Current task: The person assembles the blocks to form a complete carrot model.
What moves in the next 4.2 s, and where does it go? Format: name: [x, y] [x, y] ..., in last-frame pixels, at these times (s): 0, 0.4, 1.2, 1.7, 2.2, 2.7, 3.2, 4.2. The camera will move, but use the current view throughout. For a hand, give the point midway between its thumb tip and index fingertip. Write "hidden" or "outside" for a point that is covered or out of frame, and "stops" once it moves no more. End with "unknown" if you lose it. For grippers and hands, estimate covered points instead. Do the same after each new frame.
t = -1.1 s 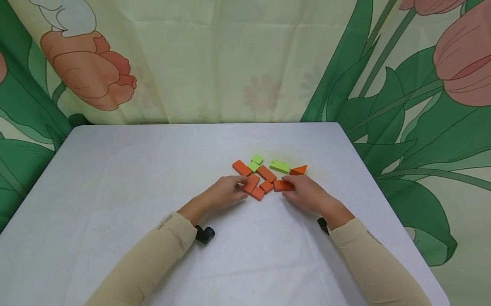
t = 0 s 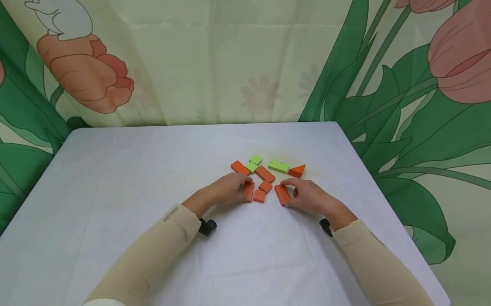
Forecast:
orange rectangular block: [282, 195] [289, 201] [294, 200] [295, 197] stops
orange rectangular block: [249, 191] [252, 213] [281, 200] [288, 198] stops
orange rectangular block: [265, 174] [265, 174] [265, 174] [265, 174] [265, 174] [270, 166] [266, 169] [275, 202]
left hand: [252, 191] [256, 213] [285, 201] [292, 201] [284, 186] [271, 172] [266, 180] [277, 221]
right hand: [286, 195] [292, 202] [298, 199] stops

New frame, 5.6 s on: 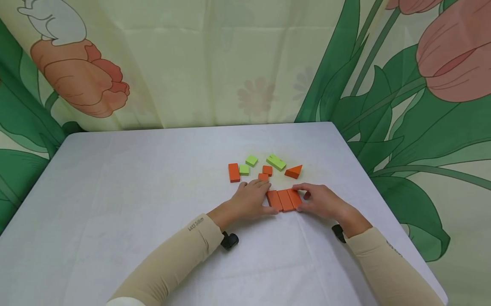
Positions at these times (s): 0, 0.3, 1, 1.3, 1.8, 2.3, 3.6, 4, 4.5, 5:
green rectangular block: [276, 162] [276, 162] [276, 162] [276, 162] [278, 163] [277, 163] [275, 166] [275, 168] [274, 181] [277, 185]
left hand: [277, 199] [278, 199] [280, 201] [281, 178] [282, 163] [276, 162] [273, 167] [272, 170] [271, 182] [275, 186]

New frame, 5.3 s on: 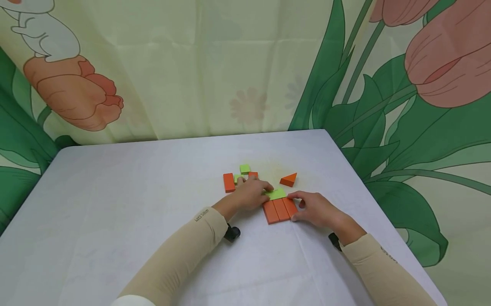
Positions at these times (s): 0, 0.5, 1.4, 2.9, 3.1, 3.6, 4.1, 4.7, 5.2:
small green square block: [237, 179] [238, 179] [240, 179] [262, 185] [261, 186] [255, 188] [258, 189] stops
left hand: [274, 195] [257, 182] [242, 180] [268, 186] [267, 186] [260, 190] [262, 188] [260, 181] [246, 166]

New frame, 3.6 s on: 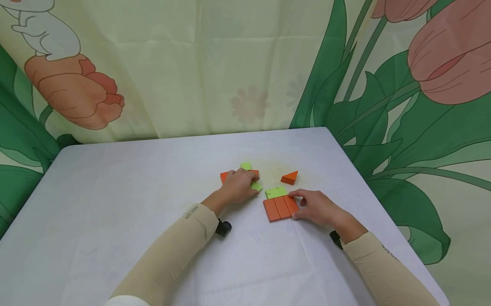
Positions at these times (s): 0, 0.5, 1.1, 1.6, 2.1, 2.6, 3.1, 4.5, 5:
small green square block: [246, 167] [246, 167] [246, 167] [246, 167] [245, 166] [248, 162] [280, 179] [282, 178] [285, 179]
left hand: [261, 188] [263, 186] [261, 179] [247, 164] [246, 167] [250, 163] [281, 177] [283, 175] [289, 178]

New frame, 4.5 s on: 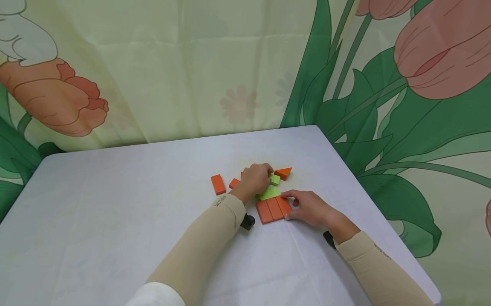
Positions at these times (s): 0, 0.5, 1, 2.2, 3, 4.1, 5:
left hand: [275, 175] [282, 178] [281, 178] [279, 180] [279, 180] [251, 189] [245, 181]

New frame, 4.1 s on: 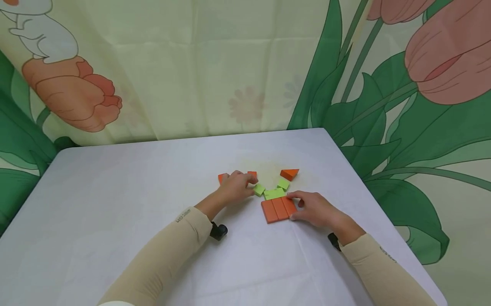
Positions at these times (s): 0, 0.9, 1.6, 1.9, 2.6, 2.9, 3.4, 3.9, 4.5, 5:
small orange square block: [252, 176] [252, 176] [252, 176] [252, 176] [260, 183] [271, 207] [289, 220] [291, 223] stops
left hand: [258, 188] [252, 181] [251, 176] [253, 174] [261, 184] [273, 206] [293, 221] [296, 225] [293, 220] [293, 218]
right hand: [291, 208] [292, 205] [287, 195] stops

